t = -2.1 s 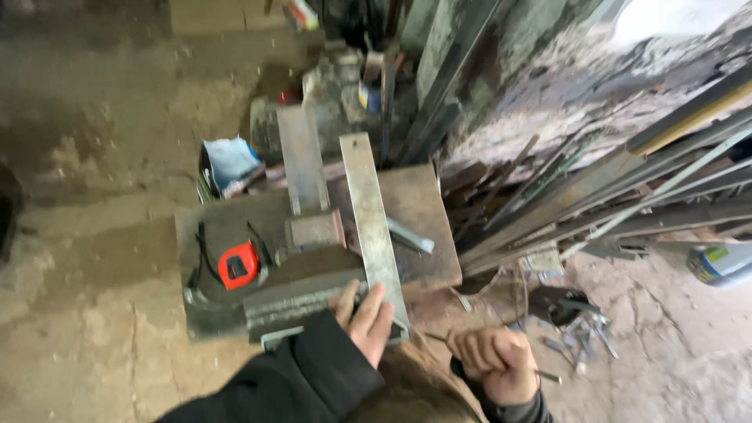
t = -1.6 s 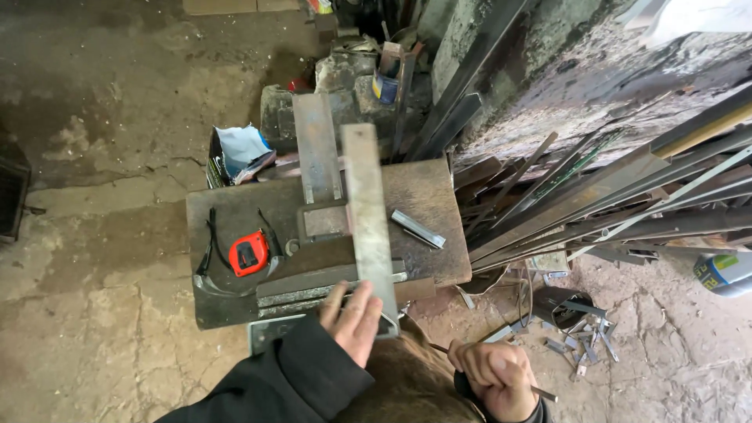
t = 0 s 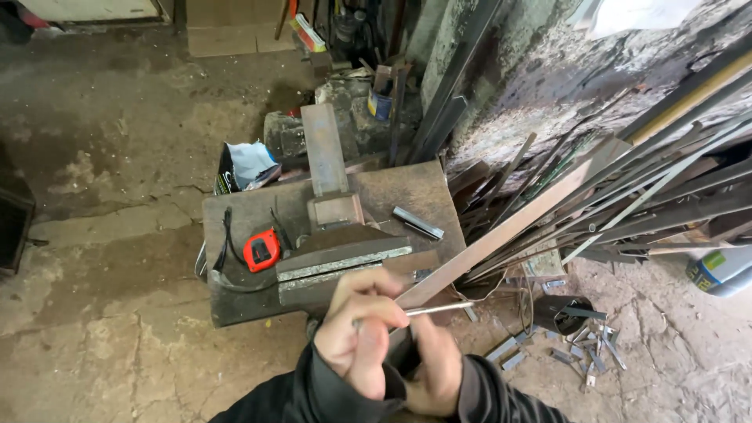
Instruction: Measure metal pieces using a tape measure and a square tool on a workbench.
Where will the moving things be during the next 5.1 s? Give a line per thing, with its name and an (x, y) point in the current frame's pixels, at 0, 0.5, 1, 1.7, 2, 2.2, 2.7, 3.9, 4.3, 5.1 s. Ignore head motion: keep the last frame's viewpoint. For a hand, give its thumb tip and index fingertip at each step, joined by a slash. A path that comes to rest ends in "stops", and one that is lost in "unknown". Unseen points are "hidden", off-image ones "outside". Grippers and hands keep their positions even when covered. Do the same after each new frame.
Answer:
steel try square with black handle: (482, 249) (432, 229) (418, 219) (413, 218) (412, 217) (414, 214) (391, 219) stops
thin metal scriber: (411, 313) (399, 331) (412, 313) (296, 354) (299, 353) (300, 351) (359, 323) stops
left hand: (385, 323)/(401, 312) (419, 335)/(398, 346) (427, 305)/(440, 322) (256, 337)/(301, 371) (255, 342)/(304, 371) (256, 340)/(305, 369) (429, 313)/(412, 273) (414, 305)/(390, 279) stops
right hand: (379, 371)/(393, 304) (466, 328)/(464, 280) (450, 309)/(421, 259) (450, 305)/(424, 257) (452, 305)/(425, 256) (448, 304)/(428, 253) (433, 304)/(425, 256) (428, 300)/(451, 255) stops

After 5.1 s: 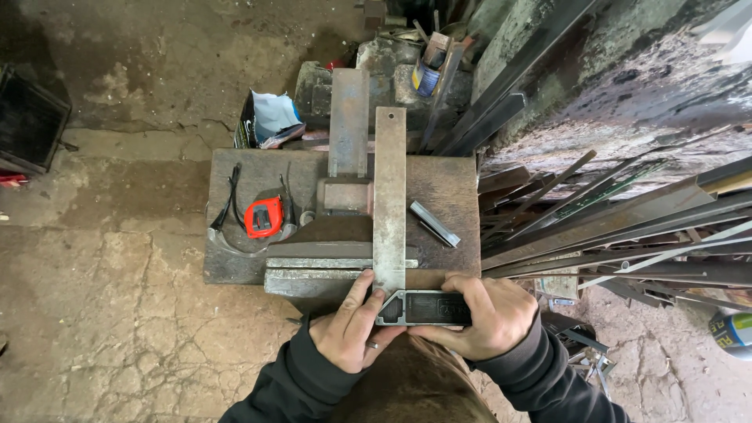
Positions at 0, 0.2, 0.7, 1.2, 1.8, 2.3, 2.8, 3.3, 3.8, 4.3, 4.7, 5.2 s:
steel try square with black handle: (389, 226) (387, 227) (389, 226) (389, 225) (387, 223) (390, 223) (391, 221) (394, 224) (389, 229) (391, 225) (391, 227) (339, 238)
thin metal scriber: (333, 334) (333, 333) (332, 335) (329, 336) (415, 334) (555, 361) (500, 273) (470, 242) (484, 269) (478, 266) (535, 223) (478, 356)
left hand: (398, 323)/(377, 292) (398, 324)/(377, 292) (397, 322)/(377, 293) (395, 323)/(375, 290) (394, 323)/(375, 289) (400, 326)/(376, 290) (402, 324)/(379, 290) (401, 329)/(377, 296) (399, 336)/(375, 301) (399, 334)/(375, 298) (400, 337)/(378, 300) (329, 363)/(296, 308)
right hand: (415, 328)/(452, 286) (415, 329)/(452, 287) (414, 330)/(449, 282) (398, 368)/(422, 312) (468, 328)/(469, 320) (562, 358)/(556, 374) (539, 228)/(543, 285) (485, 204)/(502, 244) (512, 237)/(528, 272) (503, 238)/(520, 273) (522, 223)/(542, 243) (441, 369)/(459, 378)

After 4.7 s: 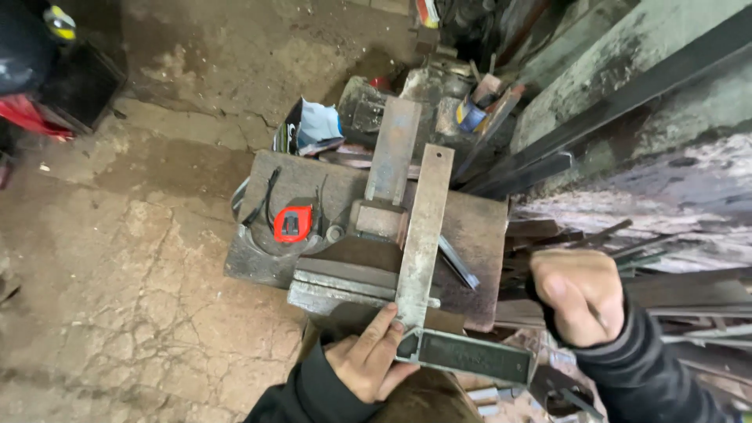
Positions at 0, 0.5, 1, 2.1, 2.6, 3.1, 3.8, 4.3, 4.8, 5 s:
steel try square with black handle: (419, 258) (373, 251) (235, 217) (281, 197) hidden hidden (259, 249) stops
thin metal scriber: (570, 288) (488, 398) (257, 322) (333, 241) stops
short rusty flat steel piece: (442, 321) (442, 321) (442, 321) (442, 321) (442, 321) (426, 307) (437, 297) (442, 304) stops
steel vise handle: hidden (385, 332) (385, 332) (385, 332) (385, 332) outside (322, 403) (314, 399) (315, 374) (394, 400)
left hand: (412, 367)/(397, 328) (342, 381)/(317, 321) (193, 256)/(195, 251) (238, 242)/(231, 211) (415, 301)/(432, 276) (462, 308)/(462, 303) (475, 302)/(478, 301) (479, 312)/(482, 311) stops
right hand: (560, 288)/(572, 307) (447, 407)/(462, 419) (213, 375)/(212, 360) (294, 298)/(309, 274) (432, 341)/(401, 326) outside/(354, 410) outside/(247, 405) outside/(259, 422) (273, 414)/(286, 401) (414, 397)/(438, 398)

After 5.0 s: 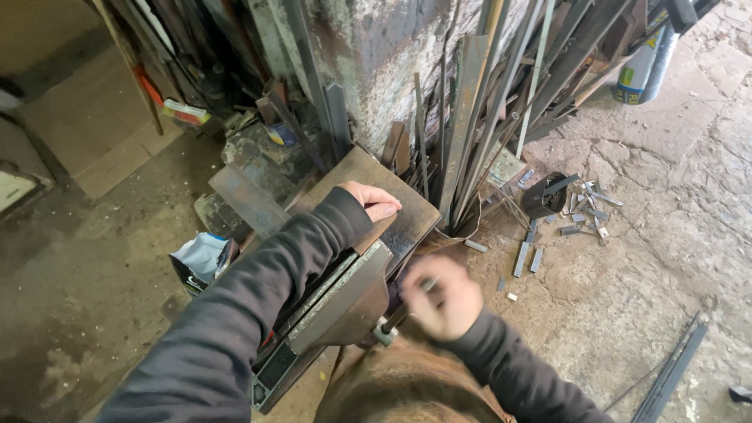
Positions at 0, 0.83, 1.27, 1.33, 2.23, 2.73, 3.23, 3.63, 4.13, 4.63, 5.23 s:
steel try square with black handle: (270, 374) (270, 374) (222, 339) (217, 340) (148, 380) (204, 395) (330, 220) (319, 214) (324, 208) stops
thin metal scriber: (293, 298) (293, 298) (293, 298) (293, 298) (321, 397) (408, 373) (482, 286) (476, 274) (464, 270) (463, 270) (473, 273)
short rusty flat steel piece: (375, 233) (368, 217) stops
steel vise handle: (405, 308) (372, 328) stops
left hand: (394, 208)/(397, 205) (153, 335)/(147, 333) (242, 392)/(237, 405) (240, 392)/(236, 406) outside outside/(150, 422) (374, 270)/(375, 245) (375, 273)/(379, 241) (377, 265)/(373, 227) stops
right hand: (412, 291)/(419, 272) (349, 331)/(351, 321) (343, 334)/(342, 315) (334, 336)/(331, 309) (348, 392)/(348, 381) (416, 331)/(406, 349) (479, 265)/(473, 282) (468, 253)/(465, 274) (457, 254)/(453, 275) (457, 256)/(452, 276) (465, 264)/(464, 283)

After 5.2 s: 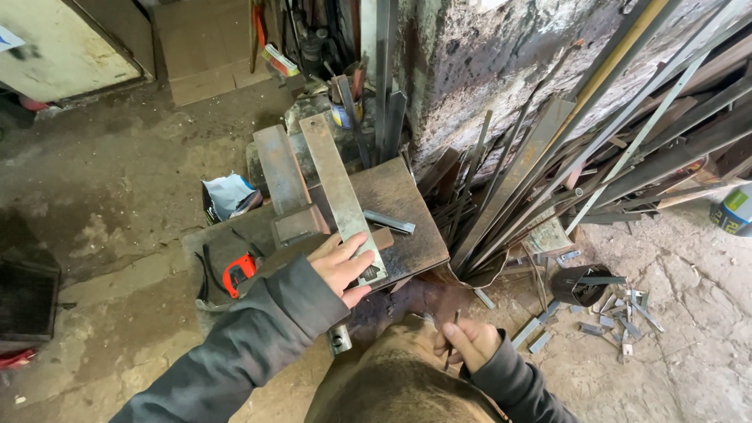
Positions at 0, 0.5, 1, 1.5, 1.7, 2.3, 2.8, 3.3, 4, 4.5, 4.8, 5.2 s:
steel try square with black handle: (345, 207) (344, 208) (341, 205) (340, 202) (340, 203) (340, 201) (340, 207) (291, 216) (320, 266) (339, 279) (368, 244) (400, 204)
thin metal scriber: (451, 341) (466, 298) (412, 275) (406, 243) (411, 242) (410, 250) (430, 275) (402, 333) (406, 361) (454, 361) (396, 391) (342, 327)
left hand: (364, 289)/(370, 254) (361, 290)/(370, 252) (357, 290)/(368, 252) (358, 289)/(367, 250) (358, 288)/(366, 249) (359, 290)/(367, 251) (359, 288)/(367, 252) (325, 294)/(327, 263) (324, 379)/(283, 360) (446, 377)/(438, 377) (353, 407)/(355, 403) (364, 321)/(391, 325)
right hand: (450, 327)/(441, 343) (480, 303)/(472, 323) (428, 272)/(428, 297) (412, 234)/(424, 263) (409, 232)/(426, 261) (418, 243)/(425, 268) (435, 258)/(446, 283) (391, 338)/(395, 344) (402, 360)/(401, 326) (451, 345)/(444, 322) (465, 315)/(467, 288) (489, 278)/(490, 243)

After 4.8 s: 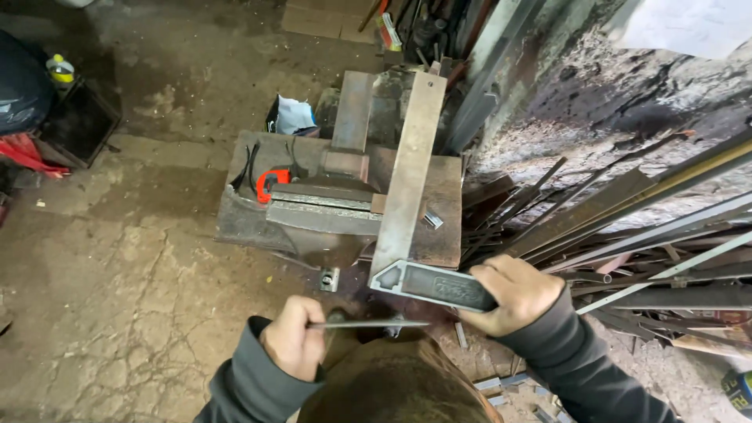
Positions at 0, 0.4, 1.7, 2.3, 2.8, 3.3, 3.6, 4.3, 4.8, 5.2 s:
steel try square with black handle: (405, 194) (449, 178) (391, 164) (395, 164) (397, 168) (395, 167) stops
thin metal scriber: (367, 324) (348, 259) (388, 202) (308, 204) (252, 275) (259, 277) (281, 244) (326, 287) (275, 343) (263, 260)
left hand: (320, 325)/(324, 323) (364, 266)/(384, 284) (389, 239)/(387, 242) (303, 238)/(319, 226) (273, 260)/(293, 263) (220, 244)/(272, 273) (224, 220)/(281, 241) (323, 292)/(307, 257) (282, 339)/(265, 326) (238, 235)/(290, 251)
right hand: (459, 298)/(474, 274) (496, 282)/(513, 251) (422, 251)/(436, 183) (411, 244)/(400, 197) (409, 242)/(398, 197) stops

